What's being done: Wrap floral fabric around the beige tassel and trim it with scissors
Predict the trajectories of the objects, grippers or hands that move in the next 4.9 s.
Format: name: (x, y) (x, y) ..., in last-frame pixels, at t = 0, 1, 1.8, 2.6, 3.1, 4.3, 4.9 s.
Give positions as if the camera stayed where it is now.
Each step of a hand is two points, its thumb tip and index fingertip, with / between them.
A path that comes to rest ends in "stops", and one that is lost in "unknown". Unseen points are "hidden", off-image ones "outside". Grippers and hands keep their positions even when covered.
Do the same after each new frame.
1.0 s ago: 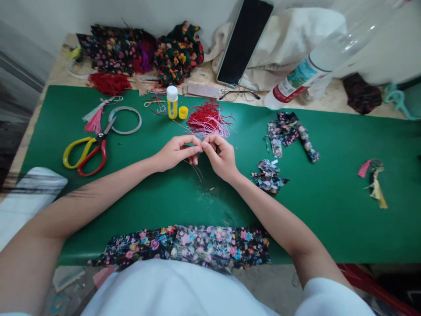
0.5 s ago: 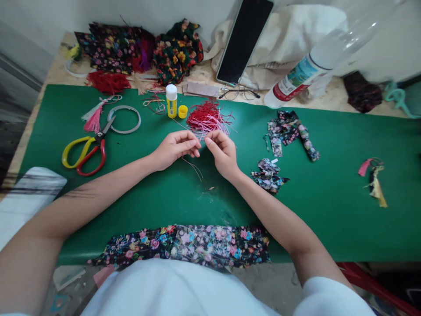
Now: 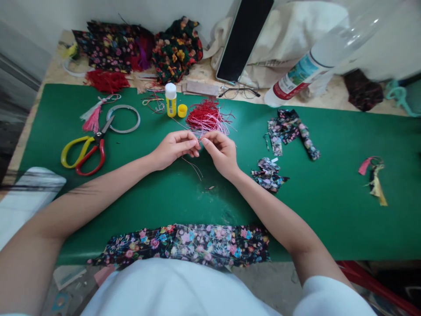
thin beige tassel cord: (195, 145) (195, 145) (195, 145) (194, 145) (195, 145) (186, 148) (186, 150)
left hand: (201, 142)/(197, 146) (202, 143)/(197, 145) (201, 145)/(197, 147) (201, 145)/(197, 147) (201, 146)/(197, 147) (195, 133)/(192, 135) (195, 129)/(190, 134)
right hand: (202, 139)/(200, 141) (198, 142)/(200, 146) (197, 143)/(202, 145) (199, 142)/(202, 145) (199, 142)/(202, 145) (189, 149)/(201, 162) (183, 164)/(194, 167)

